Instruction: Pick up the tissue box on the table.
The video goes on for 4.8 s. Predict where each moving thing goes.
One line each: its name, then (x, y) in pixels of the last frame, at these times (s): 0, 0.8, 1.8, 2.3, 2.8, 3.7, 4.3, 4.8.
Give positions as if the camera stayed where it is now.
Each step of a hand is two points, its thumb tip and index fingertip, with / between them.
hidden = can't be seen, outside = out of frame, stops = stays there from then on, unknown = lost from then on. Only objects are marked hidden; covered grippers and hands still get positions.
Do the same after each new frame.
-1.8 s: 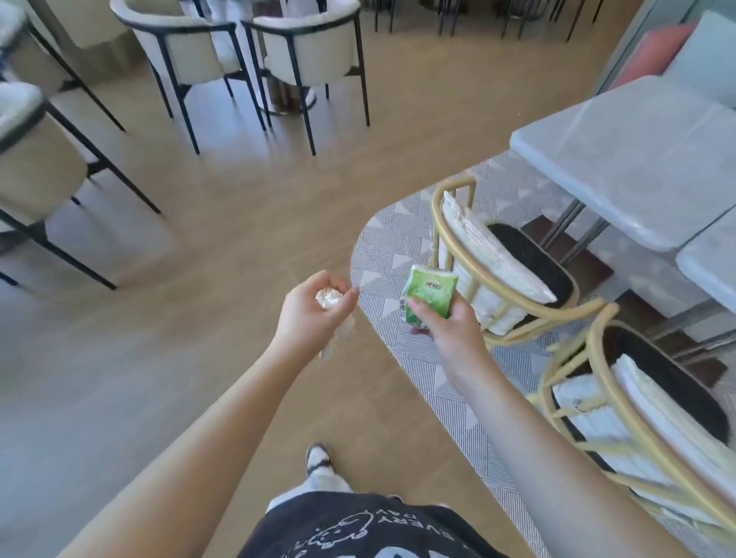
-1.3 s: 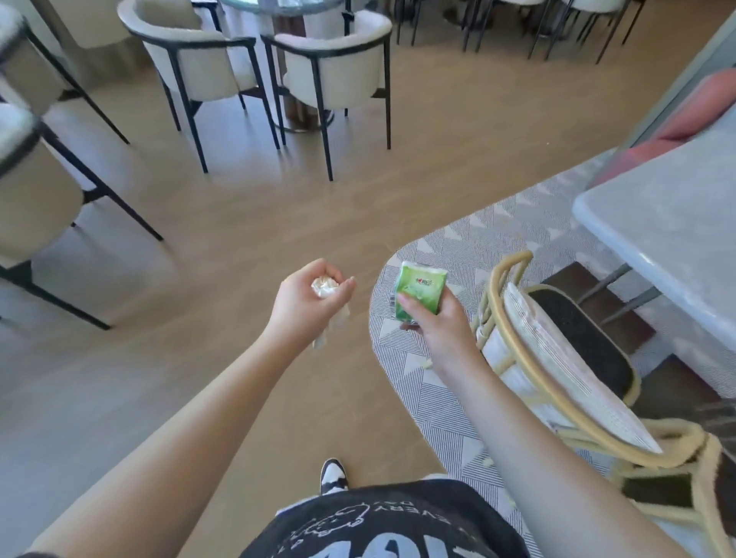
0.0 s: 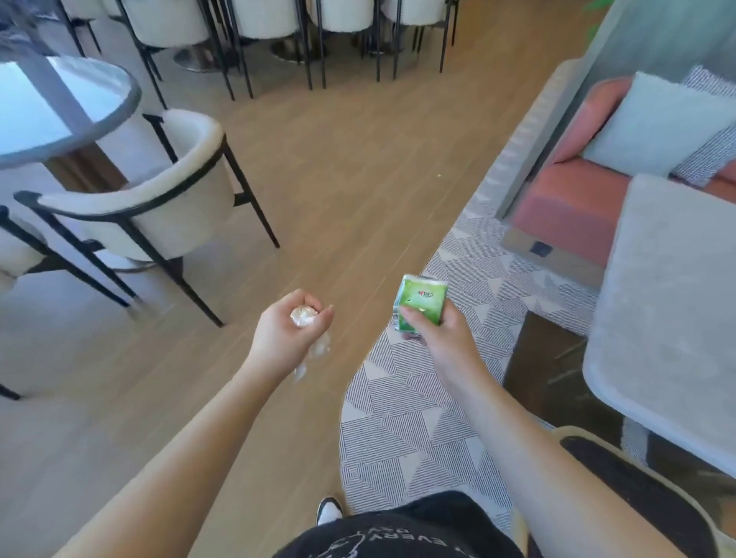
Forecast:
green tissue pack: (420, 303) (483, 142) (494, 50) (506, 25) (510, 1) outside outside outside
crumpled white tissue: (306, 320) (426, 139) (448, 41) (468, 19) outside outside outside outside
left hand: (332, 309)/(319, 317) (442, 136)/(435, 138) (459, 40)/(454, 42) (477, 18)/(473, 18) outside outside outside outside
right hand: (401, 310)/(405, 300) (471, 142)/(472, 139) (485, 49)/(487, 50) (498, 25)/(500, 25) (502, 2)/(505, 2) outside outside outside

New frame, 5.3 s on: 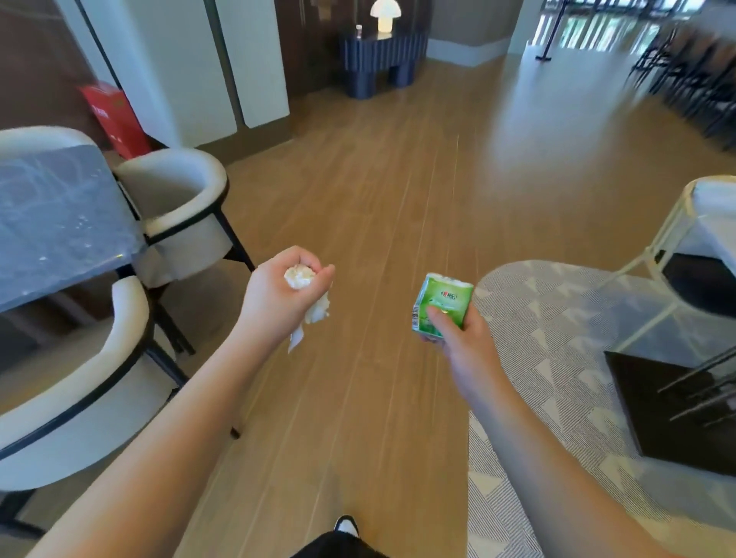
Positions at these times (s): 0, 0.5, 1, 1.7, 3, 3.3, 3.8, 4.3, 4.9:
green tissue pack: (443, 305) (454, 146) (460, 52) outside outside outside outside outside outside
crumpled white tissue: (302, 282) (355, 119) (391, 31) outside outside outside outside outside outside
left hand: (333, 265)/(319, 278) (375, 102)/(367, 110) (405, 12)/(400, 21) outside outside outside outside outside outside
right hand: (426, 310)/(426, 296) (444, 146)/(444, 139) (452, 54)/(450, 47) outside outside outside outside outside outside

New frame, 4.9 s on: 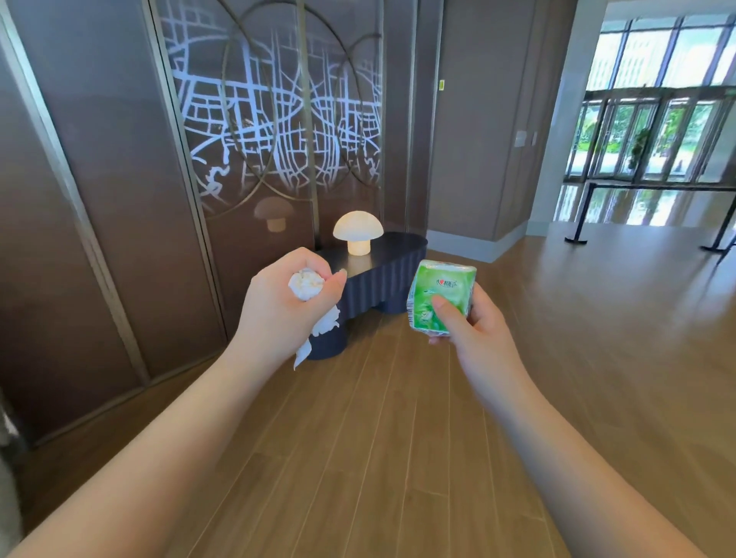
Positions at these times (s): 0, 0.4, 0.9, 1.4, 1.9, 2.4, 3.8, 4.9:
green tissue pack: (442, 297) (458, 224) (406, 199) (388, 198) (381, 195) (356, 194) (326, 220) (329, 269)
crumpled white tissue: (309, 293) (370, 226) (342, 202) (342, 200) (348, 195) (334, 192) (318, 228) (313, 268)
left hand: (338, 274)/(328, 289) (385, 214)/(381, 223) (353, 192)/(350, 199) (349, 193)/(347, 197) (353, 189)/(351, 193) (340, 187)/(337, 191) (316, 227)/(316, 223) (323, 269)/(319, 265)
right hand: (432, 296)/(437, 277) (452, 223)/(454, 211) (402, 198)/(403, 192) (385, 197)/(385, 193) (379, 193)/(378, 191) (354, 192)/(354, 190) (324, 221)/(325, 219) (331, 268)/(331, 268)

